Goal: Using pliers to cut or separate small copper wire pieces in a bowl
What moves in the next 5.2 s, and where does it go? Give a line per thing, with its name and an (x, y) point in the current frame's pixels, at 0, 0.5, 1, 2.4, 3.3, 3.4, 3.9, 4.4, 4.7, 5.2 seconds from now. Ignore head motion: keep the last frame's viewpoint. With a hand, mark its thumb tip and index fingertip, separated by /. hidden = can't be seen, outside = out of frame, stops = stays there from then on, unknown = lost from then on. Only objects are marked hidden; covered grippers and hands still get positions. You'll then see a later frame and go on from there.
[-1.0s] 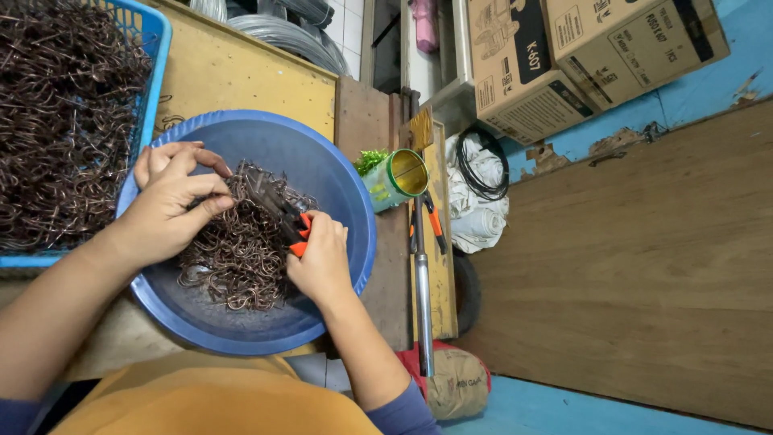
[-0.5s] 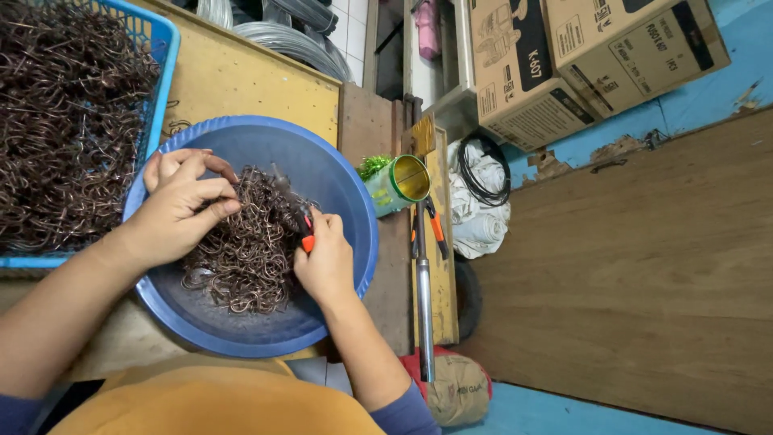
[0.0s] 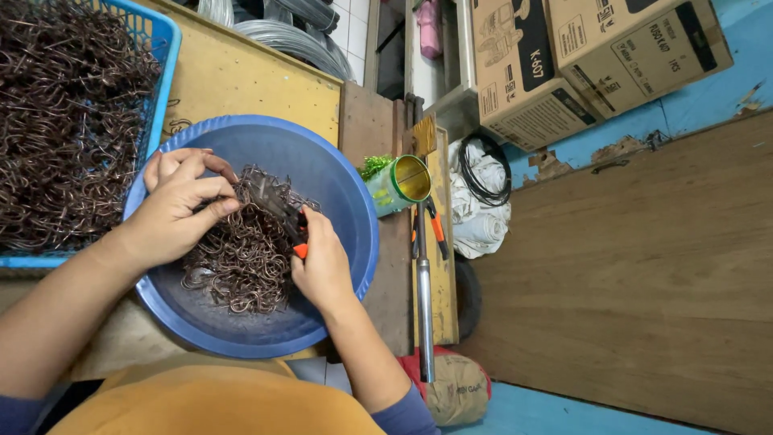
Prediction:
right hand: (301, 256)/(305, 208) (302, 254)/(307, 205) (294, 254)/(316, 200) (299, 252)/(307, 207) (303, 255)/(306, 210) (304, 255)/(308, 211) (294, 252)/(293, 220) (298, 254)/(298, 239) (293, 256)/(298, 249) (288, 256)/(298, 252)

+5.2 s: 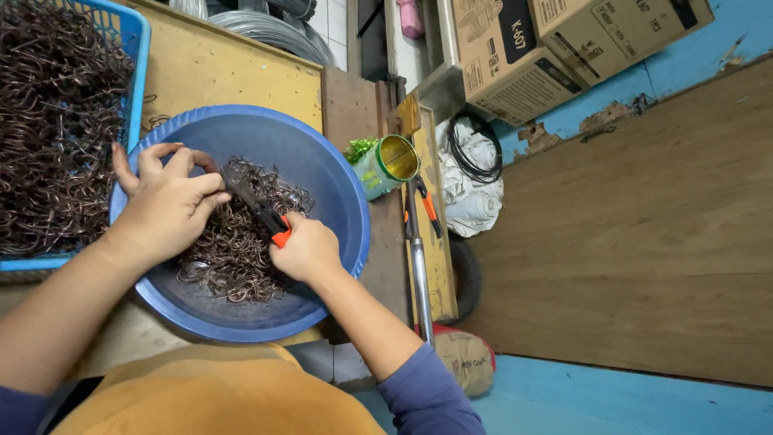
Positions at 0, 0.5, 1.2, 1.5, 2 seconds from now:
orange-handled cutting pliers: (267, 215) (315, 202) (301, 198) (295, 199) (291, 203)
left hand: (225, 195)/(219, 198) (229, 196)/(223, 197) (216, 193)/(214, 172) (61, 177)/(12, 140) unknown
right hand: (278, 247)/(288, 242) (306, 226)/(311, 227) (299, 233)/(309, 185) stops

